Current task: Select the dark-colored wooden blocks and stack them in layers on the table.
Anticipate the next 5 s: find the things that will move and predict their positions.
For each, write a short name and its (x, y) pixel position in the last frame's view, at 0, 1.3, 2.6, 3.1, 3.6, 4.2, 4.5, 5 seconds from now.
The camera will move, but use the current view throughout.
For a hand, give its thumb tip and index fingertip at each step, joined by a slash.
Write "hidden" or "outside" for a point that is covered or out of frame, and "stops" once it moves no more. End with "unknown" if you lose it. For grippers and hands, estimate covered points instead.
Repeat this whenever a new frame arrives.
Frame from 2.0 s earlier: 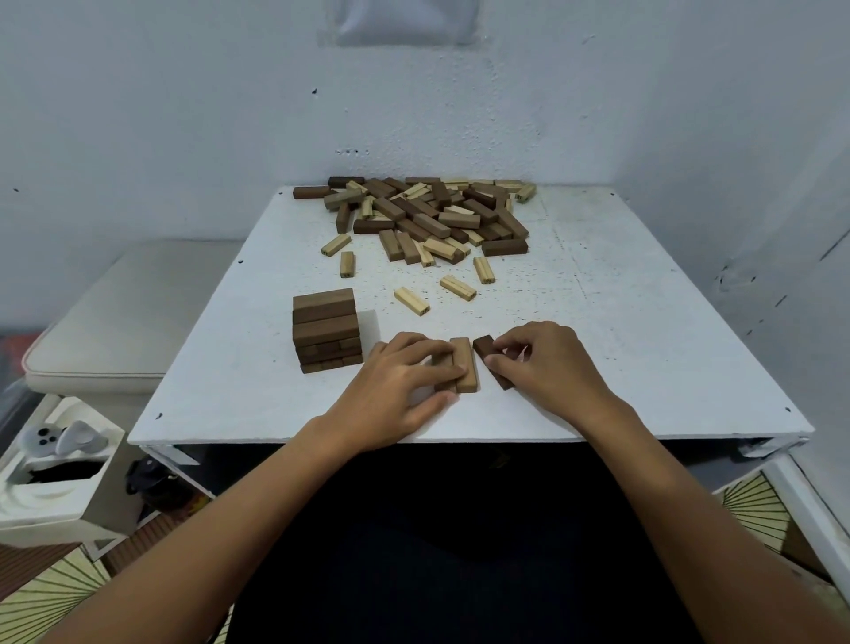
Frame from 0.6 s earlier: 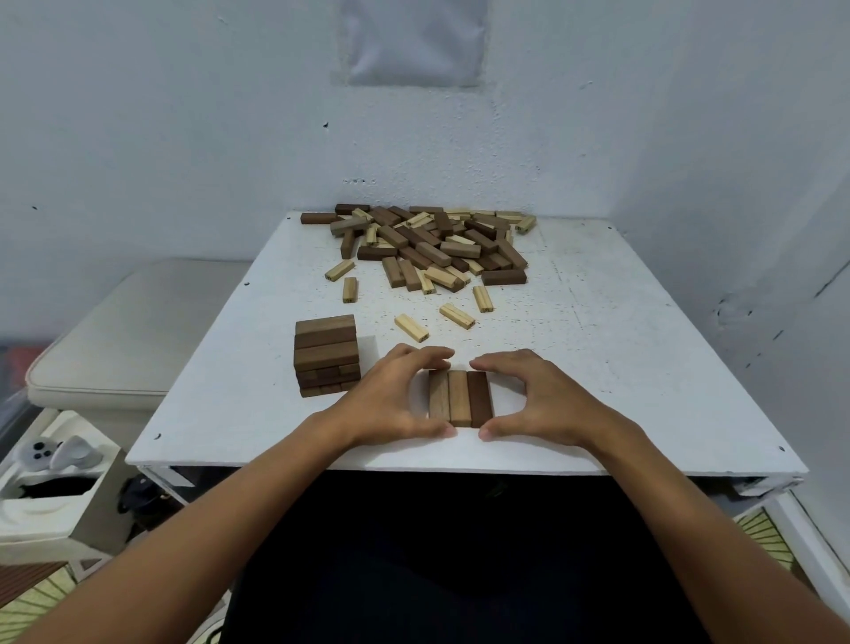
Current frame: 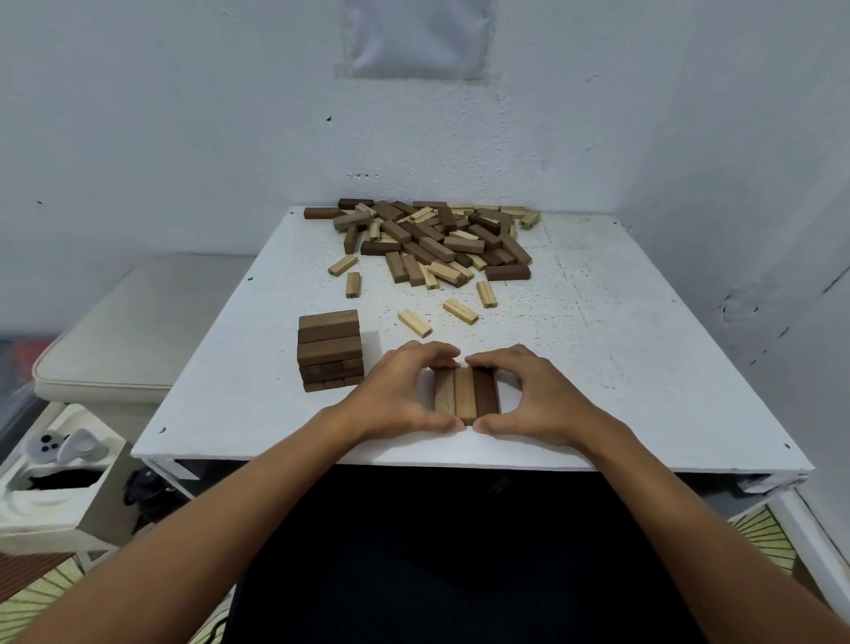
grey-brown wooden block: (445, 393) (302, 318) (307, 328) stops
tan wooden block: (465, 393) (323, 315) (328, 325) stops
dark brown wooden block: (486, 392) (344, 310) (349, 320) stops
left hand: (462, 421)/(459, 346) (322, 343)/(321, 279) (323, 351)/(325, 289) (324, 354)/(324, 288) (323, 354)/(324, 288) (323, 245)/(338, 252) (357, 247)/(361, 247) (377, 258)/(394, 246)
right hand: (470, 422)/(461, 353) (336, 339)/(321, 291) (341, 350)/(325, 301) (340, 349)/(325, 300) (342, 349)/(324, 299) (366, 286)/(365, 261) (433, 275)/(432, 258) (381, 262)/(407, 258)

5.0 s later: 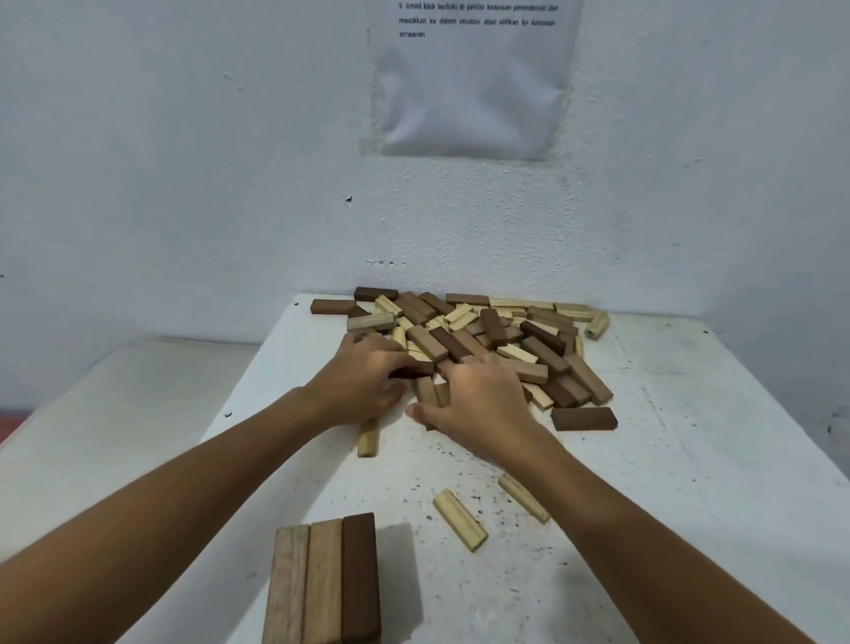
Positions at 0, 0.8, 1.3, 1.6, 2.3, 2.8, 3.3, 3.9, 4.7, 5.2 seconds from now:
dark brown wooden block: (409, 369) (388, 339) (541, 529) (529, 640) outside outside outside outside outside outside
tan wooden block: (426, 397) (436, 383) (611, 553) outside outside outside outside outside outside outside
light brown wooden block: (444, 394) (460, 379) hidden hidden hidden outside outside outside outside outside
left hand: (402, 385)/(425, 367) (380, 351)/(400, 313) (562, 547)/(565, 466) outside/(537, 560) outside/(531, 606) outside/(532, 612) outside/(532, 622) outside/(530, 629) outside/(546, 596) outside/(545, 609)
right hand: (408, 401)/(442, 388) (429, 394)/(428, 361) (597, 541)/(607, 560) (612, 643)/outside outside/(568, 599) (577, 608)/(571, 563) outside/(567, 592) outside/(584, 636) outside/(553, 616) outside/(560, 618)

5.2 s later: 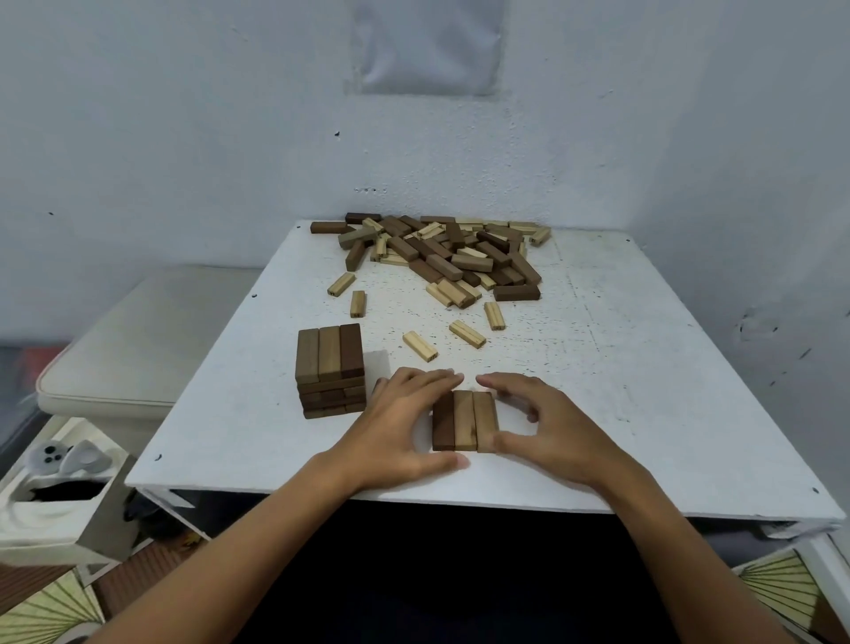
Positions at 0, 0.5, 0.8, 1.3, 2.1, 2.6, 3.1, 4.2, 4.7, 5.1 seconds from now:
dark brown wooden block: (444, 421) (450, 410) (451, 402) (450, 403) (454, 404) (451, 401) (454, 400) (445, 367) (345, 305) (329, 320)
tan wooden block: (465, 420) (463, 419) (450, 420) (451, 421) (453, 422) (452, 419) (453, 417) (445, 384) (345, 319) (329, 333)
light brown wooden block: (486, 420) (483, 428) (462, 440) (461, 442) (453, 445) (452, 439) (453, 437) (449, 404) (347, 337) (330, 348)
left hand: (471, 455)/(465, 370) (485, 446)/(471, 391) (455, 445)/(471, 363) (422, 375)/(419, 331) (440, 367)/(438, 339) (447, 448)/(446, 387) (450, 454)/(446, 389) (439, 413)/(435, 357) (338, 357)/(330, 303) (321, 363)/(316, 310)
right hand: (484, 438)/(473, 372) (486, 431)/(494, 401) (481, 429)/(484, 418) (509, 350)/(473, 333) (494, 362)/(463, 346) (472, 453)/(459, 389) (467, 454)/(458, 388) (463, 420)/(447, 356) (363, 350)/(350, 298) (345, 359)/(336, 313)

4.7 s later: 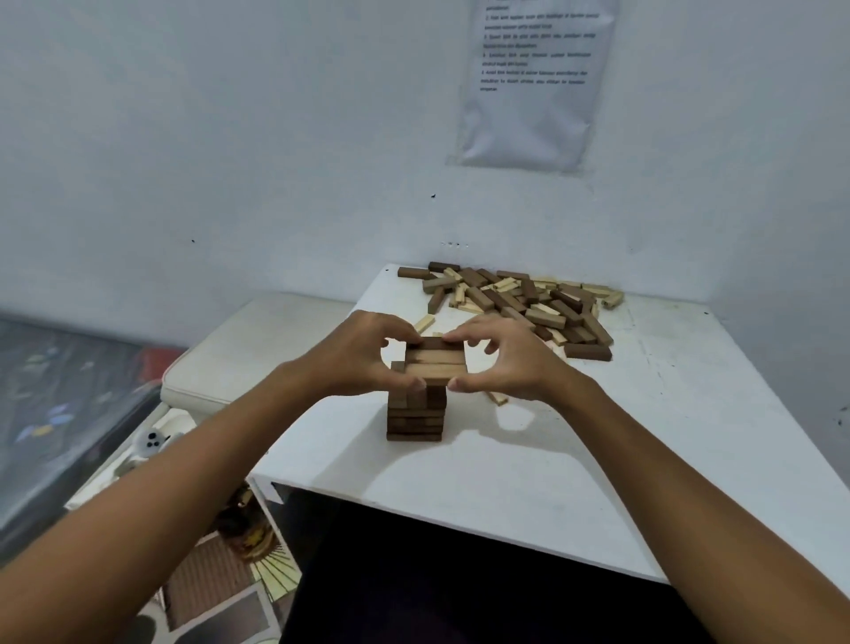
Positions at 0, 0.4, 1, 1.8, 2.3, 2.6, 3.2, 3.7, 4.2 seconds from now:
dark brown wooden block: (436, 344) (418, 355) stops
tan wooden block: (436, 356) (418, 366) stops
light brown wooden block: (437, 372) (418, 380) stops
medium brown wooden block: (437, 299) (437, 299) (437, 299) (437, 299) (437, 299) (437, 299) (432, 293) (408, 281) (449, 260)
grey-tan wooden block: (440, 283) (440, 283) (440, 283) (440, 283) (440, 283) (440, 283) (440, 283) (430, 279) (487, 292)
medium brown wooden block: (479, 297) (479, 297) (479, 297) (479, 297) (479, 297) (478, 295) (468, 265) (448, 272) (517, 284)
left hand: (429, 388)/(424, 340) (410, 392)/(408, 345) (405, 393)/(408, 349) (408, 392)/(410, 351) (422, 314)/(421, 300) (430, 301)/(426, 292) (432, 294)/(426, 304) (401, 293)/(401, 270) (442, 278)/(453, 232)
right hand: (448, 385)/(440, 338) (431, 391)/(424, 350) (430, 396)/(423, 353) (428, 379)/(425, 343) (475, 322)/(472, 310) (479, 286)/(485, 299) (460, 268)/(459, 255) (443, 281)/(441, 276) (502, 295)/(491, 280)

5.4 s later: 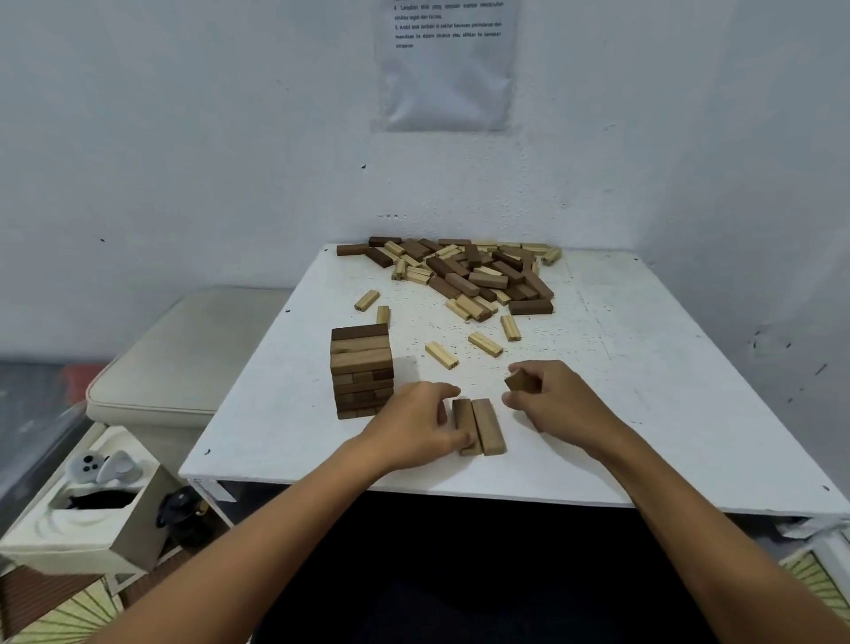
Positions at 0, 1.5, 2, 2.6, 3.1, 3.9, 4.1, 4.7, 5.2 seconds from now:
medium brown wooden block: (466, 426) (470, 436) (470, 435) (476, 433) (427, 343) (343, 332) stops
grey-tan wooden block: (489, 426) (491, 436) (490, 435) (497, 433) (451, 342) (363, 329) stops
medium brown wooden block: (523, 382) (513, 437) (512, 436) (519, 434) (474, 339) (382, 326) stops
left hand: (478, 430)/(462, 382) (493, 467)/(495, 393) (490, 470)/(487, 389) (497, 462)/(490, 385) (447, 375)/(439, 298) (356, 355)/(353, 301) stops
right hand: (502, 395)/(503, 366) (504, 433)/(501, 393) (504, 474)/(493, 394) (503, 465)/(492, 394) (461, 373)/(446, 307) (370, 354)/(358, 309) (369, 354)/(357, 310) stops

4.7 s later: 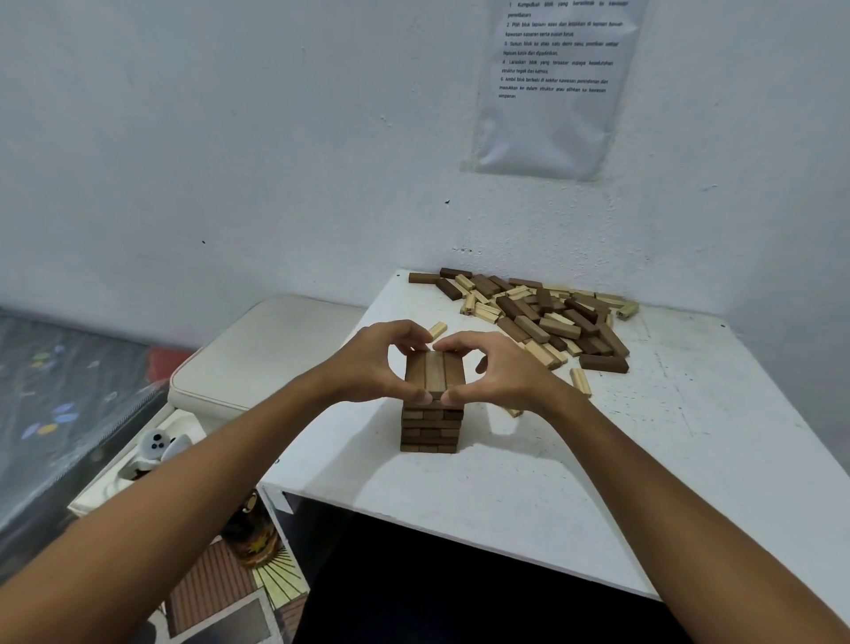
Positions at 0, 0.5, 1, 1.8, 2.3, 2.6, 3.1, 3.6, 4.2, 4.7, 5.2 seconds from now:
reddish-brown wooden block: (513, 329) (513, 329) (513, 329) (513, 329) (513, 329) (513, 329) (515, 329) (504, 333) (487, 296) (546, 287) (545, 450)
brown wooden block: (533, 329) (533, 329) (533, 329) (533, 329) (533, 329) (533, 329) (529, 325) (549, 301) (554, 313) (587, 314) (599, 432)
grey-brown wooden block: (559, 328) (559, 328) (559, 328) (559, 328) (559, 328) (559, 328) (554, 326) (550, 324) (561, 335) (575, 348) (581, 461)
left hand: (429, 396)/(432, 344) (433, 399)/(437, 340) (433, 398)/(439, 338) (435, 374)/(436, 328) (470, 308)/(472, 305) (480, 317)/(482, 314) (504, 331)/(508, 328) (498, 332)/(505, 325) (482, 298)/(504, 280) (551, 303)/(567, 264) (565, 467)/(560, 413)
right hand: (444, 396)/(429, 349) (444, 400)/(429, 349) (445, 399)/(430, 348) (443, 375)/(436, 339) (513, 333)/(509, 324) (561, 333)/(555, 328) (520, 324)/(527, 314) (558, 298)/(548, 277) (546, 323)/(558, 324) (556, 324)/(568, 312) (565, 436)/(590, 435)

